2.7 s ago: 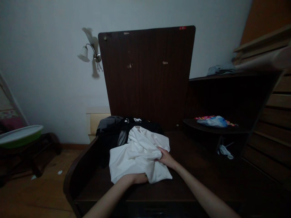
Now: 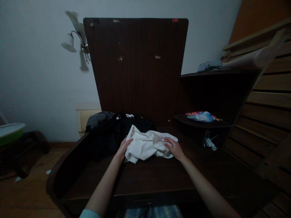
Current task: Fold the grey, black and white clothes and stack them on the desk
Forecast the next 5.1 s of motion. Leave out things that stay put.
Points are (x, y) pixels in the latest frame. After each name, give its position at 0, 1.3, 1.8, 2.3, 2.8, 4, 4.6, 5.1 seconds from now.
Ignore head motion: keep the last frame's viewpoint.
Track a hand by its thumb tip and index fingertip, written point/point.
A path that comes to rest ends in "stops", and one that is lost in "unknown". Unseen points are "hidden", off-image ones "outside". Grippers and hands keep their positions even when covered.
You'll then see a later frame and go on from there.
white long-sleeved shirt: (149, 145) (148, 148) (157, 158) (159, 155) (158, 155) (159, 159) (151, 158) (151, 160)
right hand: (164, 144)/(163, 139) (164, 144)/(163, 144) (170, 142)/(168, 144) (177, 139)/(172, 142) (180, 142)/(179, 140) (181, 141)/(178, 138) (173, 143)/(175, 146) (173, 151)/(170, 151)

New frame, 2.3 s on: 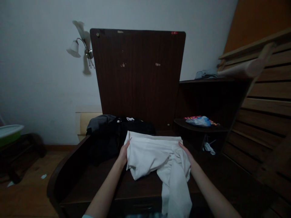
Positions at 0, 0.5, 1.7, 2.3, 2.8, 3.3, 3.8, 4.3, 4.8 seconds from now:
white long-sleeved shirt: (159, 159) (158, 159) (159, 163) (151, 161) (151, 163) stops
left hand: (132, 141)/(134, 141) (124, 139)/(126, 142) (151, 152)/(149, 149) (134, 147)/(138, 142) (136, 150)/(141, 149) (144, 148)/(143, 147) (144, 148)/(144, 147) (136, 146)/(137, 141) (144, 150)/(143, 149)
right hand: (177, 143)/(172, 145) (179, 145)/(178, 144) (181, 145)/(177, 141) (173, 147)/(175, 149) (173, 154)/(170, 154) (168, 143)/(165, 143) (173, 142)/(172, 140) (172, 143)/(172, 140) (168, 143)/(168, 142)

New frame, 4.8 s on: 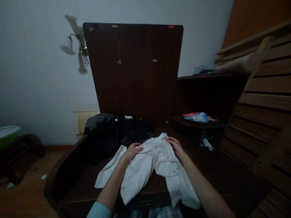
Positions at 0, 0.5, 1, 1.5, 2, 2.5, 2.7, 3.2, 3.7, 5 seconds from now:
white long-sleeved shirt: (151, 162) (151, 164) (171, 176) (158, 178) (154, 179) (153, 173) (153, 173) (175, 177) (163, 170) (157, 172)
left hand: (143, 148)/(142, 147) (143, 150)/(142, 153) (157, 162)/(154, 162) (149, 156)/(147, 137) (148, 152)/(148, 148) (130, 142)/(129, 141) (129, 142)/(130, 143) (149, 164)/(153, 164) (132, 137)/(136, 142) (122, 136)/(125, 131)
right hand: (166, 141)/(166, 139) (164, 144)/(166, 145) (152, 147)/(150, 146) (146, 149)/(146, 146) (149, 147)/(150, 145) (128, 207)/(132, 176) (136, 202)/(131, 182) (186, 164)/(182, 161) (189, 138)/(185, 136) (185, 134)/(181, 133)

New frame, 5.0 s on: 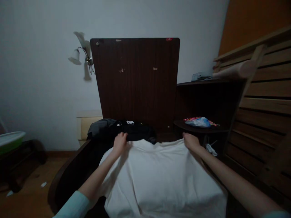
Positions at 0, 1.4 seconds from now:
left hand: (124, 141)/(127, 136) (150, 162)/(149, 155)
right hand: (187, 139)/(183, 138) (157, 150)/(164, 145)

